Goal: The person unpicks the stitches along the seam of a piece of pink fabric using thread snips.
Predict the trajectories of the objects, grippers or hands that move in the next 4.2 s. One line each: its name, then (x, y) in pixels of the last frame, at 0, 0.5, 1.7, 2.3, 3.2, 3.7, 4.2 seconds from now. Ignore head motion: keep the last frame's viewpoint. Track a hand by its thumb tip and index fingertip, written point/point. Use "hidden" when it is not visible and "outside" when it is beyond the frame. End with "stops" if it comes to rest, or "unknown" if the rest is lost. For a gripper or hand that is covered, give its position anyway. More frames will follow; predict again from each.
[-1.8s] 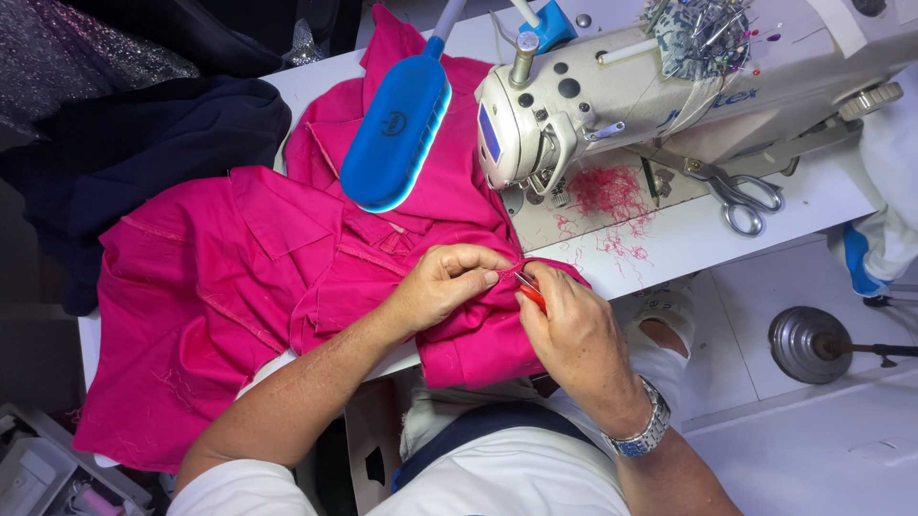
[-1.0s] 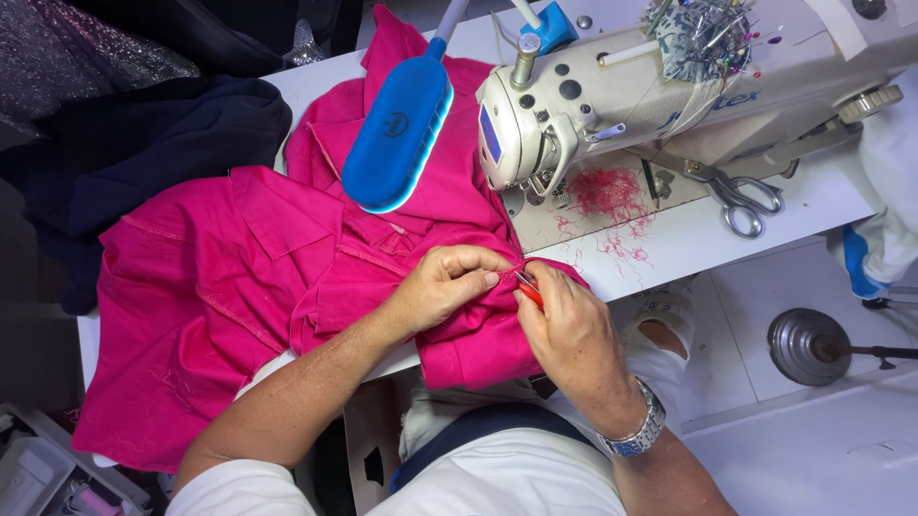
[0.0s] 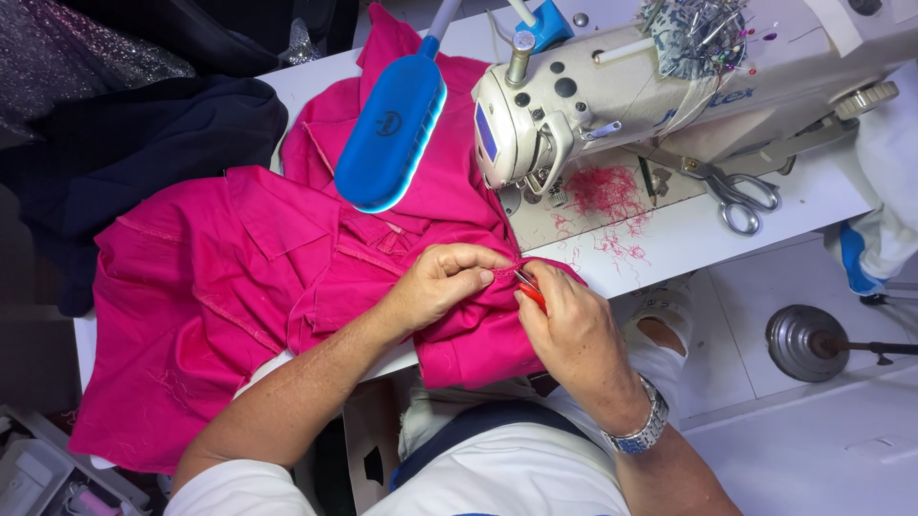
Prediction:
left hand: (489, 277)/(511, 268) (489, 277)/(509, 268) (489, 277)/(511, 269) (491, 276)/(511, 271) (490, 278)/(509, 272) (486, 280)/(506, 272) (486, 304)/(508, 264)

